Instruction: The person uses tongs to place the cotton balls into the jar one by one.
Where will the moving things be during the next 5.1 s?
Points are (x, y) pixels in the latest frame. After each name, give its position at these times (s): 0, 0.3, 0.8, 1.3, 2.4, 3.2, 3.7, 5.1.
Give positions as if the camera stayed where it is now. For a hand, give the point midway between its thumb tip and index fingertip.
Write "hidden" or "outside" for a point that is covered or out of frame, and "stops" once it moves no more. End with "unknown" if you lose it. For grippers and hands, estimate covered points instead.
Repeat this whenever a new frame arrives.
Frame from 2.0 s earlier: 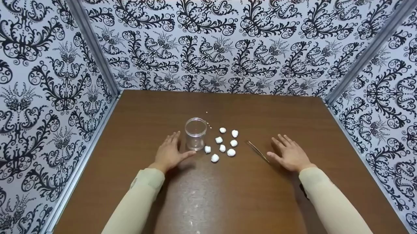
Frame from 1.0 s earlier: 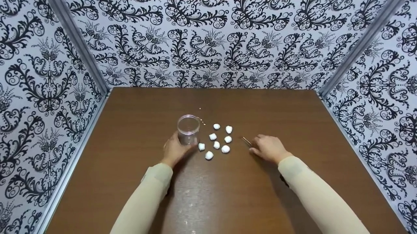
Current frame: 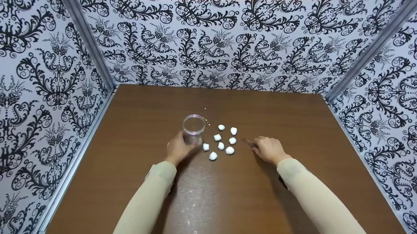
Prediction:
metal tweezers: (253, 145) (258, 142) (253, 145) (243, 148) (242, 150) (243, 135) (221, 117) (226, 122)
white cotton ball: (230, 150) (230, 150) (230, 150) (230, 150) (230, 150) (230, 135) (209, 119) (188, 140)
right hand: (257, 150) (258, 145) (253, 148) (245, 152) (244, 154) (245, 138) (224, 120) (228, 126)

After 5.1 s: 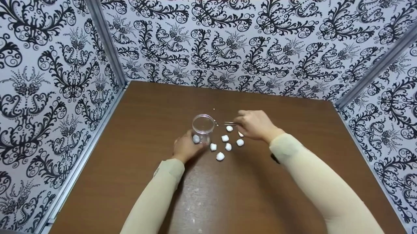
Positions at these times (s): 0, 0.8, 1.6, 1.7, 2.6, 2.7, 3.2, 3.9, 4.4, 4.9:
metal tweezers: (235, 123) (253, 141) (252, 142) (252, 142) (254, 129) (252, 125) (228, 115) (219, 121) (220, 121) (235, 119)
white cotton ball: (240, 142) (240, 142) (240, 142) (240, 143) (241, 130) (239, 126) (214, 117) (206, 125) (204, 137) (204, 137)
right hand: (238, 127) (258, 145) (255, 146) (255, 146) (259, 132) (256, 128) (233, 117) (223, 124) (224, 124) (238, 122)

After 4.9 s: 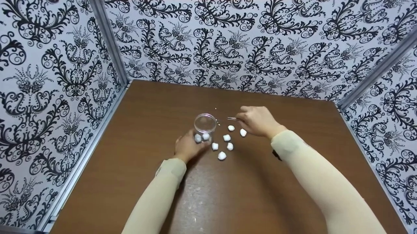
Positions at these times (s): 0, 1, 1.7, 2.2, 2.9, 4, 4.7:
metal tweezers: (237, 119) (243, 146) (242, 147) (248, 142) (241, 120) (220, 122) (223, 121)
white cotton ball: (230, 146) (230, 146) (230, 147) (235, 143) (229, 120) (209, 123) (211, 138)
right hand: (240, 122) (246, 149) (246, 150) (251, 145) (246, 123) (225, 124) (227, 123)

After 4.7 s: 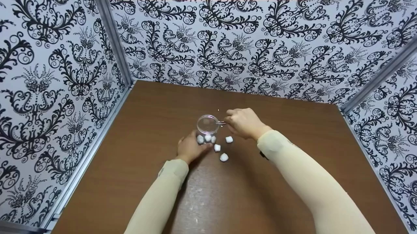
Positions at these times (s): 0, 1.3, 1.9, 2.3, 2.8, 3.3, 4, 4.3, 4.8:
metal tweezers: (225, 122) (249, 148) (239, 154) (237, 156) (237, 155) (246, 144) (240, 120) (231, 117) (224, 121)
white cotton ball: (223, 157) (223, 157) (223, 157) (223, 157) (224, 157) (233, 146) (226, 122) (217, 118) (211, 122)
right hand: (229, 125) (250, 151) (243, 157) (243, 159) (242, 158) (250, 148) (244, 123) (236, 120) (229, 123)

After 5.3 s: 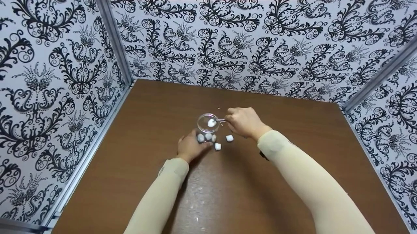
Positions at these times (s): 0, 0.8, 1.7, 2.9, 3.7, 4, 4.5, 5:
metal tweezers: (224, 121) (232, 118) (245, 144) (233, 146) (230, 146) (230, 145) (240, 141) (245, 125)
white cotton ball: (212, 123) (211, 132) stops
white cotton ball: (218, 147) (218, 147) (218, 147) (218, 147) (218, 146) (219, 145) (227, 141) (233, 126)
right hand: (230, 123) (236, 121) (247, 147) (236, 148) (233, 149) (235, 148) (245, 143) (249, 129)

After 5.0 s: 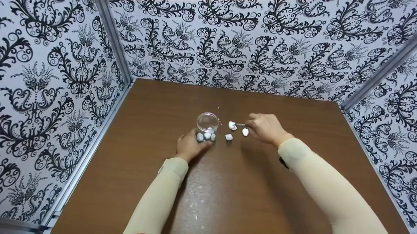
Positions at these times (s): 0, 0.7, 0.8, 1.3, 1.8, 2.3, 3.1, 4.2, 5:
metal tweezers: (244, 124) (229, 117) (227, 118) (224, 120) (224, 120) (231, 118) (245, 130) (242, 135) (241, 137)
white cotton ball: (232, 125) (216, 118) (214, 118) (211, 121) (211, 126) (210, 137) stops
right hand: (248, 128) (234, 120) (232, 120) (229, 123) (229, 123) (235, 121) (248, 133) (247, 138) (245, 139)

